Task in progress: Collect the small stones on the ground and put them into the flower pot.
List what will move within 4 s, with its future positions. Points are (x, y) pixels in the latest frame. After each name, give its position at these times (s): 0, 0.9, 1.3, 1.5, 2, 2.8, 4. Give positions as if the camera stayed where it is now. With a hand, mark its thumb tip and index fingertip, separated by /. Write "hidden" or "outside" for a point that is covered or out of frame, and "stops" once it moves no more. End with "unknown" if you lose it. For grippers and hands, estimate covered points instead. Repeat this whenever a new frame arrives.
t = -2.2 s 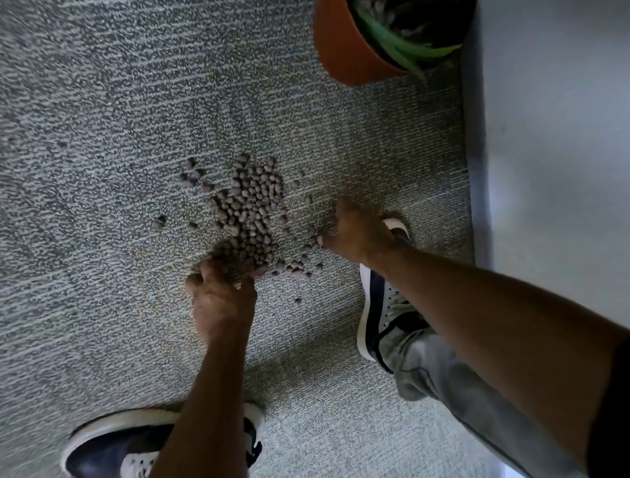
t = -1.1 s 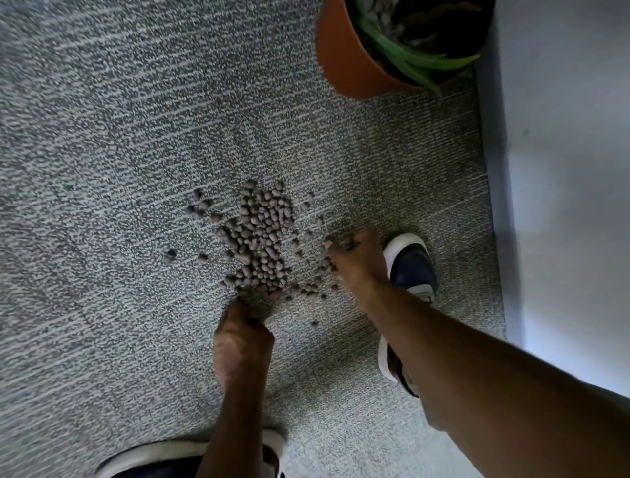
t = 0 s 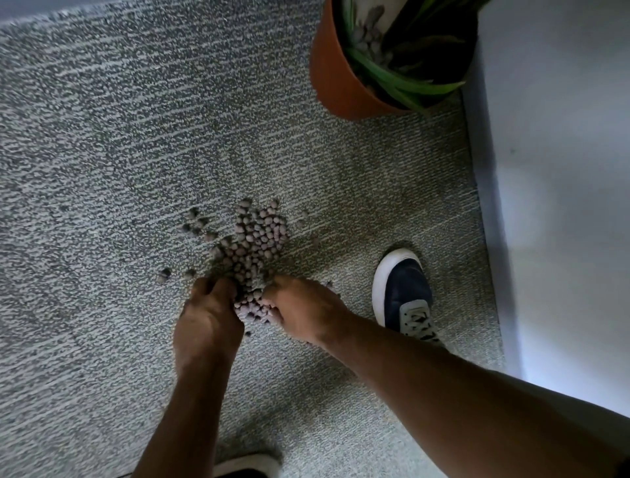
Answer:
pile of small brown stones: (252, 258) (250, 245) (250, 245) (250, 245) (250, 245) (245, 251) (256, 269)
left hand: (224, 310)/(235, 296) (403, 64)/(404, 51) (407, 83)/(406, 47) (371, 87)/(374, 99) (212, 281)/(155, 267) (247, 290)/(225, 267) (279, 217)/(279, 207)
right hand: (274, 308)/(266, 301) (418, 71)/(412, 67) (411, 100)/(419, 68) (408, 113)/(407, 105) (292, 255)/(290, 191) (260, 266)/(264, 222) (364, 92)/(363, 86)

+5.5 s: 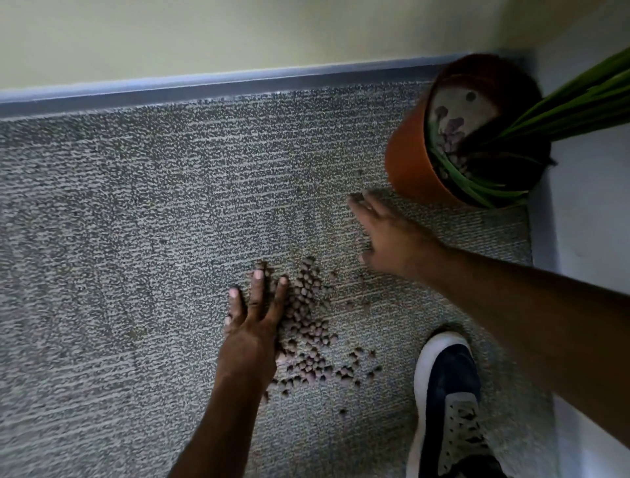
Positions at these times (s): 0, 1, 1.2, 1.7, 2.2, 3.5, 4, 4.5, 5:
left hand: (279, 343)/(277, 277) (272, 355)/(278, 278) (266, 356)/(279, 279) (261, 331)/(270, 301) (254, 357)/(260, 349) (493, 202)/(477, 160) (285, 374)/(254, 334) (275, 370)/(274, 359) (291, 334)/(299, 323)
right hand: (362, 255)/(352, 194) (358, 260)/(351, 256) (367, 262)/(358, 255) (306, 283)/(299, 276) (317, 309)/(303, 298) (483, 221)/(479, 191) (363, 314)/(372, 280) (316, 350)/(316, 302) (340, 362)/(336, 354)

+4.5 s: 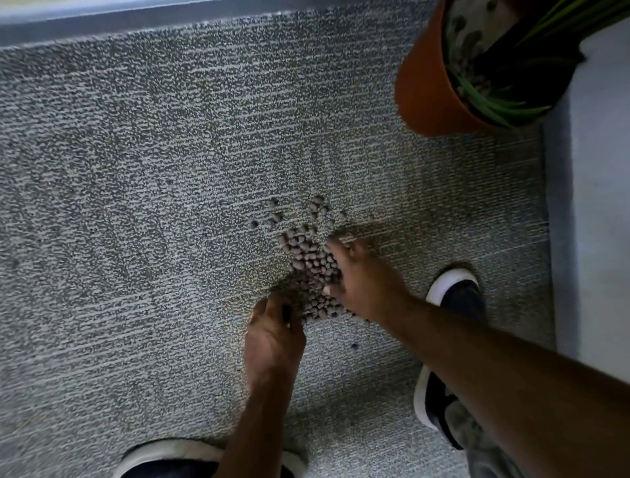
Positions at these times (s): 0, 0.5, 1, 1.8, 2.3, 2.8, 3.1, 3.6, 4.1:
pile of small brown stones: (315, 268) (322, 271) (334, 250) (334, 250) (334, 250) (334, 250) (334, 250) (318, 266) (314, 266)
left hand: (291, 305)/(289, 296) (304, 272)/(312, 263) (303, 291)/(315, 283) (430, 182)/(427, 176) (498, 109)/(498, 86) (308, 315)/(267, 286) (318, 301)/(285, 282) (316, 306)/(288, 281) (308, 331)/(317, 308)
right hand: (329, 287)/(328, 242) (353, 298)/(349, 293) (422, 177)/(423, 179) (522, 207)/(519, 200) (431, 275)/(432, 265) (358, 315)/(389, 280) (341, 330)/(354, 286) (352, 303)/(340, 295) (442, 143)/(444, 139)

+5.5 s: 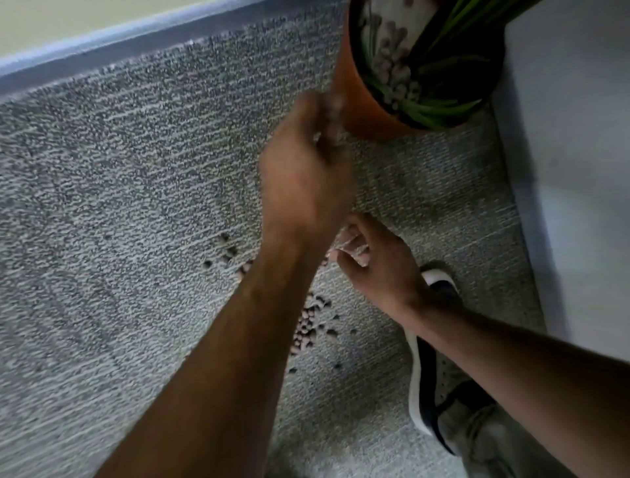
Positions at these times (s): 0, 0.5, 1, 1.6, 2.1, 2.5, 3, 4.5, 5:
pile of small brown stones: (306, 323) (285, 314) (288, 322) (288, 323) (323, 336) (323, 336) hidden (285, 330) (285, 344)
handful of small brown stones: hidden hidden hidden hidden (289, 292) (391, 66) (416, 80) hidden hidden
left hand: (334, 143)/(340, 98) (257, 306)/(261, 265) (262, 349)/(274, 314) (268, 346)/(273, 312) (299, 275)/(301, 265) (410, 66)/(410, 57) (422, 86)/(428, 53) (286, 361)/(263, 334) (271, 356)/(268, 339)
right hand: (336, 250)/(341, 220) (293, 298)/(263, 246) (324, 329)/(302, 311) (325, 342)/(324, 334) (338, 285)/(332, 288) (447, 93)/(444, 90) (439, 127)/(438, 105) (301, 350)/(291, 294) (315, 344)/(292, 325)

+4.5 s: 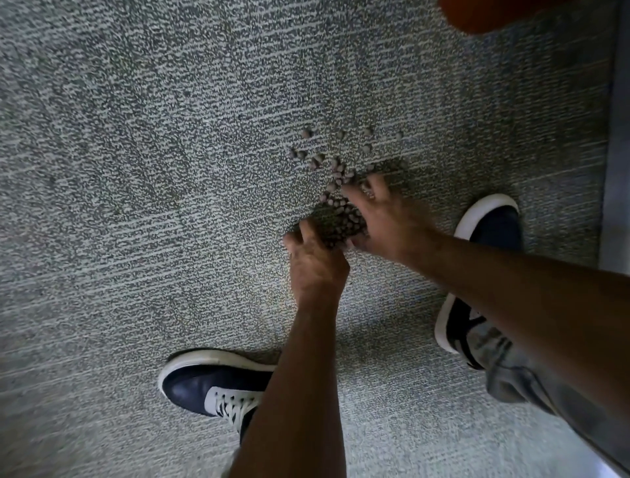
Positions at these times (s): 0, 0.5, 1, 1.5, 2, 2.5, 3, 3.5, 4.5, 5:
pile of small brown stones: (345, 209) (341, 224) (330, 140) (330, 140) (330, 140) (330, 140) (339, 217) (339, 194) (340, 218) (340, 218)
handful of small brown stones: hidden hidden (317, 232) outside hidden hidden hidden hidden hidden hidden
handful of small brown stones: hidden hidden hidden hidden hidden hidden hidden hidden (370, 188) outside
left hand: (334, 248)/(317, 218) (320, 242)/(318, 229) (325, 223)/(331, 220) outside outside (341, 181)/(299, 130) (322, 176)/(326, 155) (331, 265)/(336, 216) (314, 220)/(327, 210) outside
right hand: (350, 242)/(350, 186) (363, 240)/(344, 220) (375, 227)/(374, 227) outside outside (372, 227)/(384, 240) (343, 220)/(355, 226) (337, 252)/(338, 204) (349, 188)/(353, 179) outside

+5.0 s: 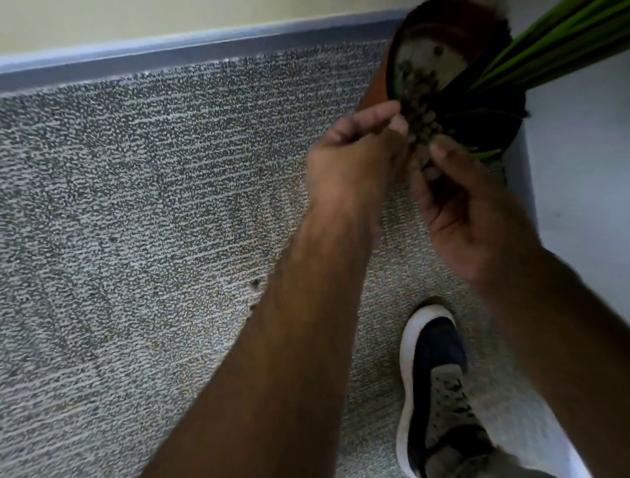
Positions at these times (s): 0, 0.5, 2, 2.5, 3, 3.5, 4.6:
pile of small brown stones: (281, 355) (281, 355) (253, 370) (280, 331) (280, 331) (280, 331) (261, 355)
handful of small brown stones: hidden hidden hidden (284, 357) (483, 185) (504, 181) hidden
left hand: (402, 135)/(403, 119) (479, 96)/(470, 80) (244, 390)/(259, 357) (245, 343)/(242, 335) (388, 156)/(387, 146) (422, 188)/(435, 131) (275, 386)/(250, 341)
right hand: (436, 153)/(435, 138) (487, 142)/(487, 121) (309, 393)/(278, 367) (285, 356)/(276, 344) (442, 177)/(446, 164) (476, 170)/(478, 139) (291, 363)/(273, 327)

